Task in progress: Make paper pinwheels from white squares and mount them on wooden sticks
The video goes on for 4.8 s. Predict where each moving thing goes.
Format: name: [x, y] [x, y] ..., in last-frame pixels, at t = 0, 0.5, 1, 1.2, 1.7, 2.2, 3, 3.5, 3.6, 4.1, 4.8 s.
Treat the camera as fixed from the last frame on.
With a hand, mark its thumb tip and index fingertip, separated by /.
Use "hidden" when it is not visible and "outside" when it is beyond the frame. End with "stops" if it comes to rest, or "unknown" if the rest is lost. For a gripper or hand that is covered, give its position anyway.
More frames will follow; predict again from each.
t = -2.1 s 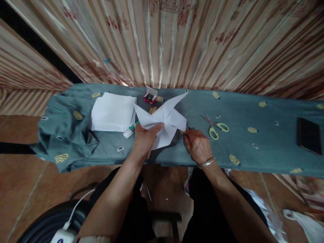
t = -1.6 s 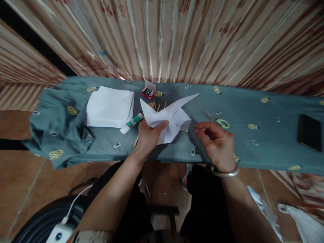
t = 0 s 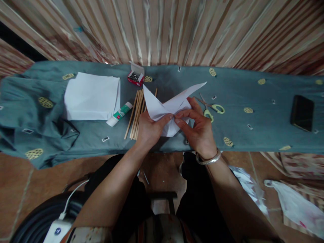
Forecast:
left hand: [173, 115]/[168, 110] [173, 116]/[167, 107] [173, 117]/[168, 108] [173, 116]/[167, 109] [172, 116]/[165, 110] [172, 117]/[166, 109] [176, 121]/[168, 109] stops
right hand: [175, 119]/[174, 119] [176, 118]/[175, 118] [175, 120]/[176, 120] [175, 120]/[175, 120] [174, 120]/[175, 119] [174, 120]/[175, 120] [174, 121]/[174, 121] [173, 121]/[177, 111] [174, 121]/[179, 105] [174, 121]/[182, 109] [175, 121]/[176, 120]

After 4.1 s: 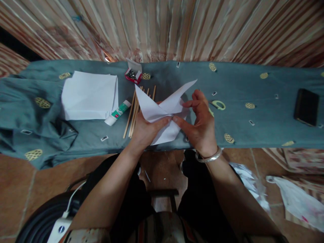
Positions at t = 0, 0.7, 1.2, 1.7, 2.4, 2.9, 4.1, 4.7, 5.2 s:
white paper pinwheel: [167, 113] [167, 113] [167, 112] [167, 111] [164, 106] [162, 104] [161, 103] [157, 104] [161, 106]
small metal thumbtack: [172, 117] [172, 117] [172, 117] [172, 116] [176, 117] hidden hidden hidden [176, 125]
left hand: [172, 118]/[164, 107] [172, 118]/[165, 106] [171, 117]/[165, 108] [170, 117]/[165, 108] [166, 111]/[158, 102] [163, 110]/[156, 102] [162, 109]/[156, 102] [159, 108]/[151, 101] [162, 110]/[155, 103]
right hand: [173, 118]/[181, 106] [174, 119]/[174, 117] [174, 119]/[174, 117] [173, 120]/[174, 118] [178, 119]/[176, 119] [176, 121]/[172, 122] [180, 120]/[175, 120] [179, 125]/[177, 125] [188, 114]/[187, 106]

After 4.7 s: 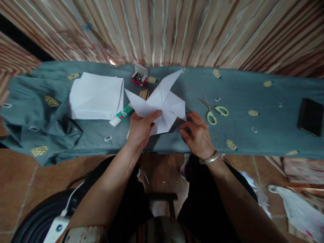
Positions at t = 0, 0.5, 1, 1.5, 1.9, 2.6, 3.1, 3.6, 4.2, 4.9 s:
white paper pinwheel: [162, 108] [166, 109] [170, 113] [170, 114] [172, 115] [174, 116] [174, 115] [172, 114] [172, 113] [174, 115]
left hand: [164, 112]/[156, 105] [167, 114]/[160, 106] [172, 117]/[166, 109] [173, 118]/[167, 110] [175, 120]/[168, 110] [175, 122]/[169, 111] [176, 122]/[169, 111] [174, 119]/[168, 111] [173, 119]/[168, 110] [173, 121]/[170, 114]
right hand: [182, 129]/[180, 129] [192, 118]/[192, 111] [186, 119]/[190, 105] [177, 126]/[181, 120] [183, 121]/[192, 101] [180, 124]/[185, 106] [181, 123]/[187, 106] [179, 124]/[184, 107] [178, 124]/[184, 106] [185, 118]/[186, 108]

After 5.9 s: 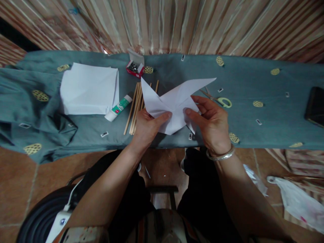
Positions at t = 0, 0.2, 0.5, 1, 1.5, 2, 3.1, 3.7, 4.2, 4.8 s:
white paper pinwheel: [174, 108] [174, 108] [174, 108] [174, 108] [155, 98] [155, 97] [159, 99] [167, 106] [168, 108] [169, 109]
small metal thumbtack: hidden hidden hidden hidden hidden hidden [179, 124] [173, 118] [172, 116] [172, 115]
left hand: [173, 113]/[169, 107] [173, 113]/[170, 106] [173, 112]/[169, 106] [172, 112]/[168, 106] [157, 101]/[153, 98] [156, 102]/[153, 97] [159, 103]/[158, 102] [167, 112]/[166, 110] [170, 114]/[168, 111] [170, 113]/[168, 110]
right hand: [185, 111]/[187, 99] [185, 111]/[187, 99] [185, 110]/[187, 99] [185, 110]/[188, 98] [200, 119]/[197, 117] [179, 123]/[176, 122] [182, 127]/[180, 124] [178, 118]/[172, 119] [175, 118]/[172, 117] [174, 118]/[172, 118]

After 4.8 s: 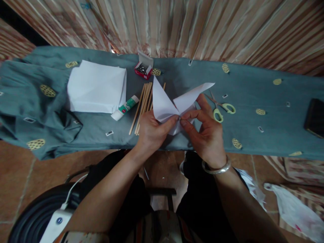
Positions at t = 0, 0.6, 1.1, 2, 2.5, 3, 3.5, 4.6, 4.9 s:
white paper pinwheel: [177, 111] [177, 112] [175, 114] [175, 113] [174, 113] [173, 116] stops
left hand: [179, 116]/[176, 113] [177, 118]/[175, 115] [176, 119]/[176, 117] [176, 119]/[176, 113] [177, 118]/[175, 114] [179, 120]/[175, 115] [179, 121]/[176, 116] [176, 118]/[173, 117] [176, 120]/[173, 119]
right hand: [182, 120]/[180, 120] [181, 120]/[180, 121] [181, 120]/[181, 122] [178, 119]/[178, 119] [178, 118]/[191, 100] [179, 119]/[197, 93] [179, 121]/[182, 106] stops

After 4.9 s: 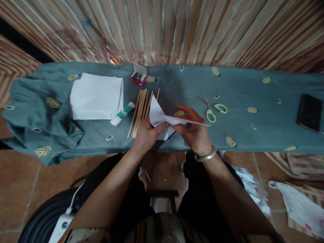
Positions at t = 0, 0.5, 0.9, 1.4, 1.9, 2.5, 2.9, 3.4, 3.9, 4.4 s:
white paper pinwheel: [166, 119] [167, 120] [168, 120] [170, 120] [169, 119] [165, 122] [164, 120] [173, 111] [170, 117] [170, 116]
left hand: [169, 123]/[167, 122] [169, 124]/[168, 121] [169, 124]/[168, 122] [168, 124]/[168, 122] [168, 125]/[166, 120] [168, 125]/[166, 122] [167, 124]/[165, 120] [152, 103]/[157, 104] [153, 106]/[152, 108] [153, 107]/[151, 109]
right hand: [171, 123]/[174, 108] [170, 124]/[175, 110] [171, 125]/[174, 114] [171, 124]/[171, 119] [171, 123]/[172, 114] [170, 124]/[171, 114] [169, 122]/[171, 112] [180, 116]/[182, 102] [177, 118]/[175, 103] [178, 117]/[176, 102]

